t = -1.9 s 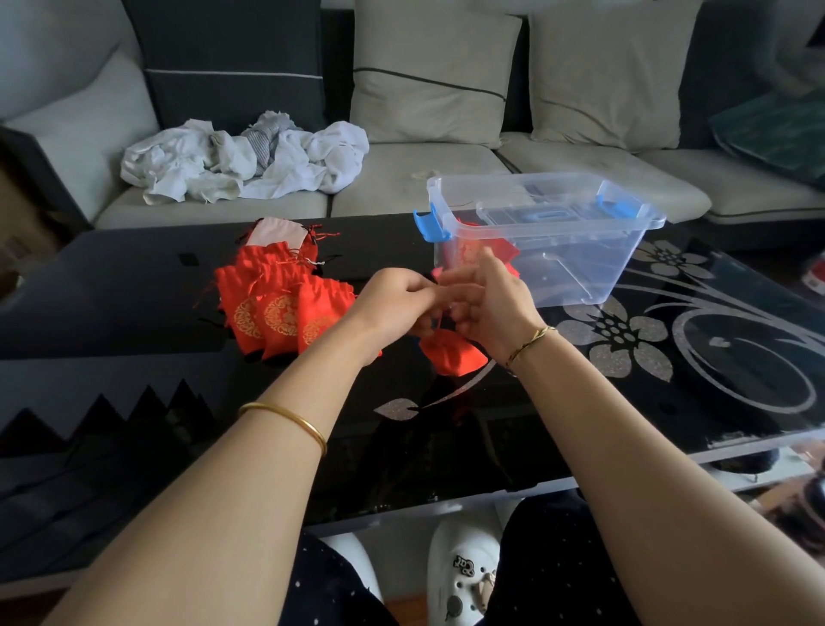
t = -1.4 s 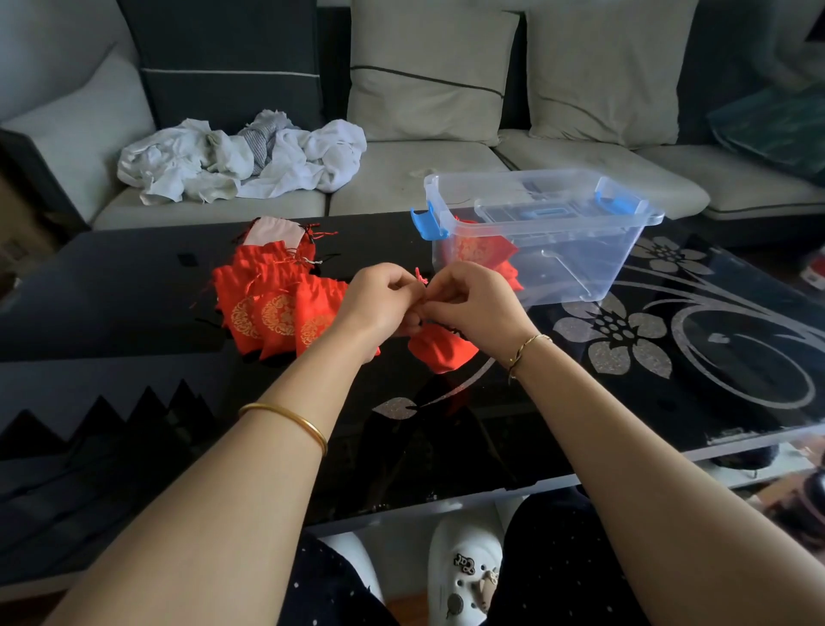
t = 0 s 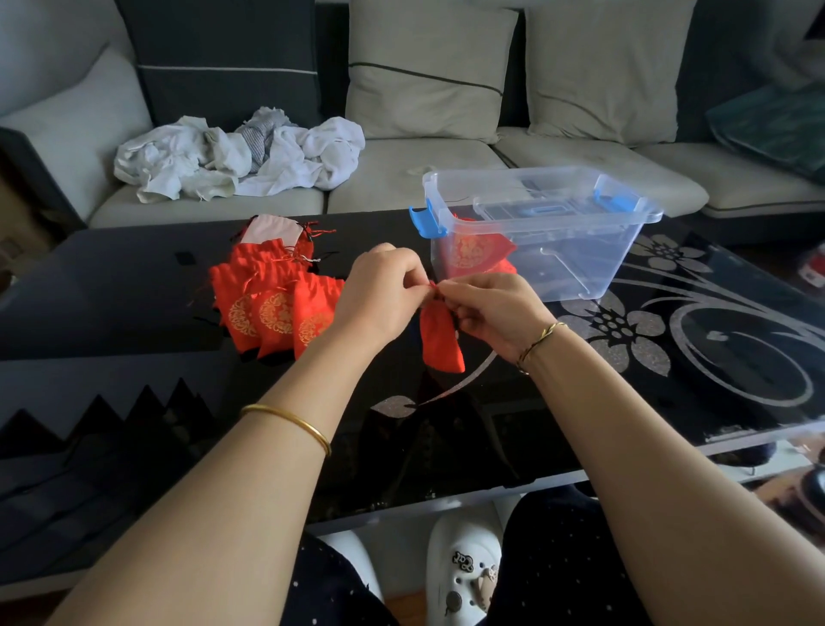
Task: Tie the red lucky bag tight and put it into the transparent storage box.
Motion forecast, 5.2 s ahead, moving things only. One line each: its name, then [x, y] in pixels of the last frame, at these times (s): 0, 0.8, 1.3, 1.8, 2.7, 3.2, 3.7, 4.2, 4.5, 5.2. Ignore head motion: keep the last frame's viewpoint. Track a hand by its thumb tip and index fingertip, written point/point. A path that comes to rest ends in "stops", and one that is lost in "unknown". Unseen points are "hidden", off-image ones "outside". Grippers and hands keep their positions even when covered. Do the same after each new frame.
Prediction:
red drawstring lucky bag with gold emblem: [440, 336] [454, 290] [471, 196] [476, 238] stops
red drawstring lucky bag with gold emblem: [314, 312] [314, 312] [338, 331] [354, 351] [428, 323] [422, 325] [416, 328] [430, 317] [444, 317] [430, 335]
left hand: [428, 287]/[421, 289] [437, 232]/[434, 244] [355, 283]/[336, 266] [326, 281]/[338, 261] [389, 289]/[387, 285] [369, 282]/[375, 288] [339, 280]/[346, 283] [342, 264]/[355, 287] [298, 274]/[337, 240] [449, 260]/[456, 252]
right hand: [440, 289]/[439, 295] [455, 267]/[455, 275] [481, 195]/[490, 198] [471, 184]/[460, 193] [456, 270]/[445, 263] [479, 269]/[467, 280] [494, 271]/[482, 281] [510, 272]/[500, 280] [528, 290]/[538, 286] [449, 224]/[443, 242]

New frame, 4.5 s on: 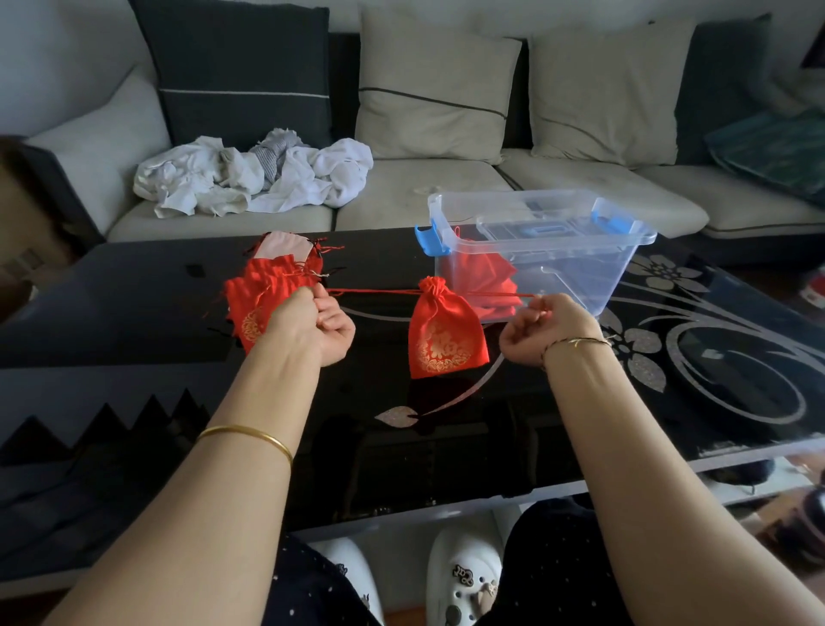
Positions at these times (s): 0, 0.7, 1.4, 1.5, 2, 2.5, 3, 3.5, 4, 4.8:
red drawstring lucky bag with gold emblem: [446, 332] [433, 348] [436, 351] [423, 351] [419, 365] [417, 360] [415, 341] [400, 325] [433, 350] [418, 347]
left hand: [309, 289]/[346, 258] [451, 278]/[458, 271] [427, 258]/[438, 259] [426, 266]/[437, 257] [421, 276]/[449, 242] [422, 264]/[434, 248] [363, 261]/[390, 279] [346, 247]/[366, 265] [446, 292]/[444, 301] [413, 281]/[421, 288]
right hand: [527, 307]/[536, 303] [452, 245]/[445, 261] [454, 251]/[440, 275] [436, 269]/[440, 299] [428, 286]/[413, 293] [448, 261]/[428, 275] [466, 266]/[462, 281] [481, 306]/[487, 306] [449, 234]/[433, 259] [413, 305]/[416, 292]

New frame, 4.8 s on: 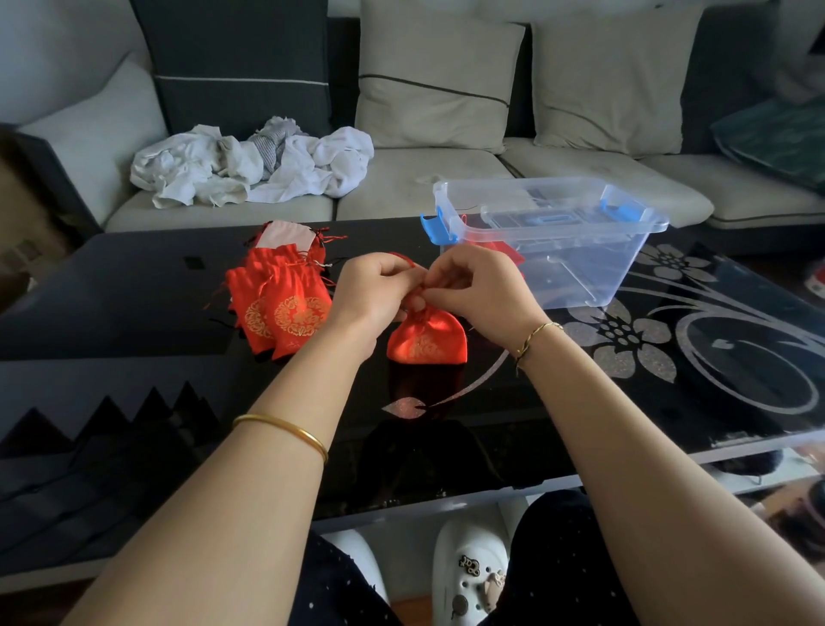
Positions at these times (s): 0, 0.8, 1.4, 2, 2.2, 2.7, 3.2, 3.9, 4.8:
red drawstring lucky bag with gold emblem: [427, 337] [435, 336] [440, 329] [423, 346] [444, 332] [506, 170] [485, 224] [482, 232] [484, 236]
red drawstring lucky bag with gold emblem: [299, 308] [299, 308] [299, 308] [299, 308] [299, 308] [299, 308] [299, 308] [299, 308] [282, 310]
left hand: [421, 270]/[431, 276] [437, 281]/[437, 275] [417, 271]/[415, 280] [403, 271]/[401, 281] [408, 261]/[411, 271] [422, 208]/[432, 206] [426, 208]/[438, 206] [396, 225]/[404, 215] [336, 294]/[324, 279]
right hand: [422, 294]/[425, 280] [441, 283]/[440, 294] [462, 281]/[462, 281] [439, 297]/[445, 279] [444, 308]/[449, 306] [519, 146]/[522, 137] [477, 233]/[480, 229] [469, 230]/[487, 227] [426, 181]/[416, 177]

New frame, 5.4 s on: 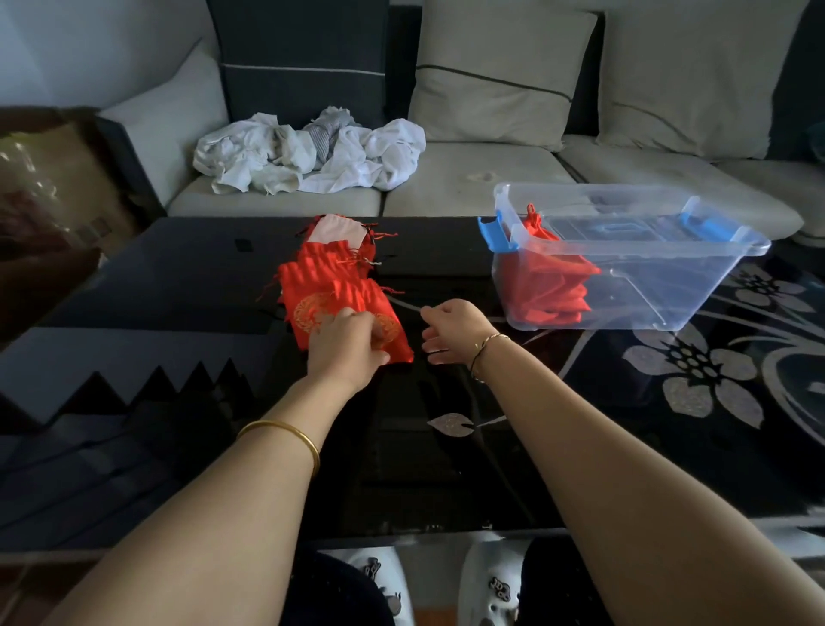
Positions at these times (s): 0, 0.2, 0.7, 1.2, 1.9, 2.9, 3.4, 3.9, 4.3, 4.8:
red drawstring lucky bag with gold emblem: [375, 323] [412, 341] [446, 325] [442, 327] [444, 327] [447, 329] [454, 331] [465, 361] [466, 345] [455, 353]
left hand: [389, 349]/[378, 328] [426, 368]/[414, 344] [435, 282]/[429, 282] [431, 286]/[430, 285] [402, 284]/[411, 283] [352, 276]/[359, 276] [457, 221]/[478, 236] [485, 246]/[501, 252] [468, 244]/[485, 242] [472, 269]/[497, 247]
right hand: [423, 312]/[425, 330] [427, 327]/[429, 334] [468, 345]/[471, 325] [507, 315]/[484, 291] [516, 278]/[500, 293] [555, 287]/[557, 293] [525, 203]/[513, 232] [500, 231]/[472, 264] [500, 248]/[503, 265] [489, 265]/[468, 264]

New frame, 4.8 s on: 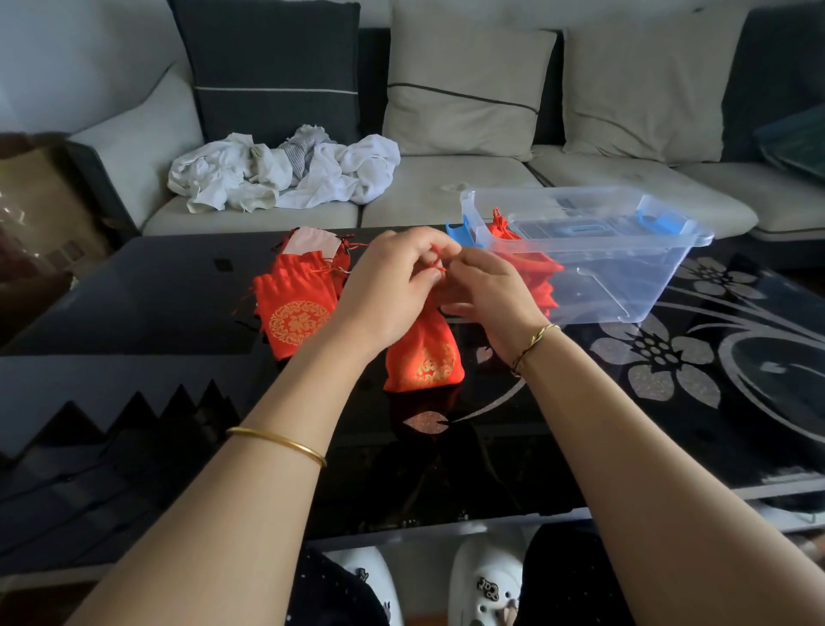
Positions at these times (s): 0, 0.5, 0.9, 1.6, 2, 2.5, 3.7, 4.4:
red drawstring lucky bag with gold emblem: [424, 351] [413, 359] [429, 353] [422, 339] [433, 352] [434, 351] [436, 350] [450, 331]
left hand: [435, 269]/[457, 247] [426, 255]/[437, 213] [393, 238]/[415, 247] [370, 240]/[389, 260] [455, 282]/[454, 290] [422, 272]/[429, 278] [437, 281]/[435, 276] [432, 252]/[444, 264]
right hand: [452, 265]/[432, 265] [430, 272]/[422, 282] [456, 247]/[451, 275] [482, 268]/[480, 284] [450, 224]/[443, 258] [443, 289]/[439, 276] [441, 281]/[433, 287] [452, 320]/[456, 303]

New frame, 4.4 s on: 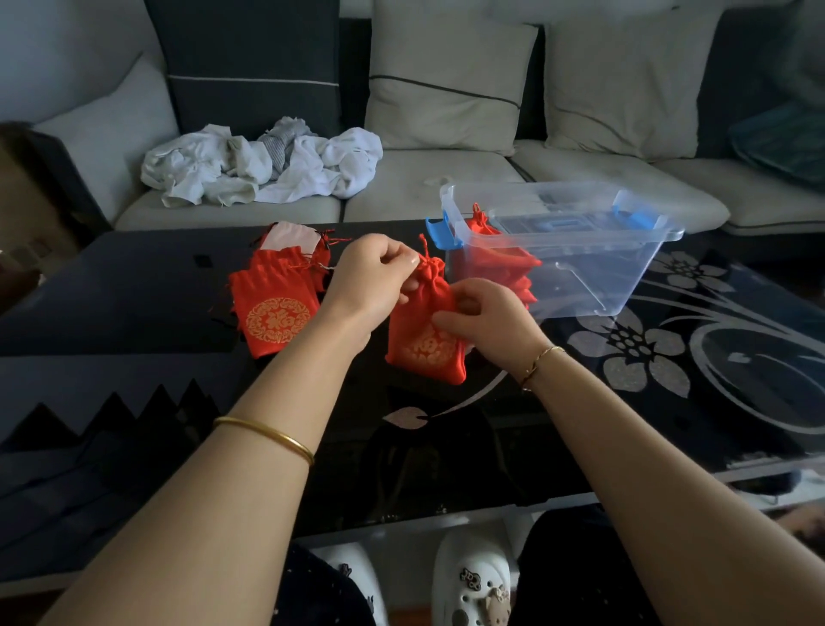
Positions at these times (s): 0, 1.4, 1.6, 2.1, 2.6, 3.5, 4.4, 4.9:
red drawstring lucky bag with gold emblem: [427, 327] [481, 227] [478, 226] [492, 242] stops
red drawstring lucky bag with gold emblem: [275, 311] [275, 311] [275, 311] [267, 309] [295, 320] [414, 351] [408, 339] [426, 335]
left hand: [408, 248]/[421, 260] [438, 200]/[450, 198] [433, 204]/[446, 201] [318, 326]/[302, 307] [308, 349]/[315, 341] [370, 279]/[370, 320] [390, 266]/[402, 268] [395, 291]/[401, 290]
right hand: [429, 316]/[434, 299] [487, 241]/[496, 237] [485, 242]/[483, 242] [419, 221]/[394, 218] [362, 328]/[368, 314] [434, 331]/[428, 321] [467, 268]/[445, 298] [487, 271]/[476, 292]

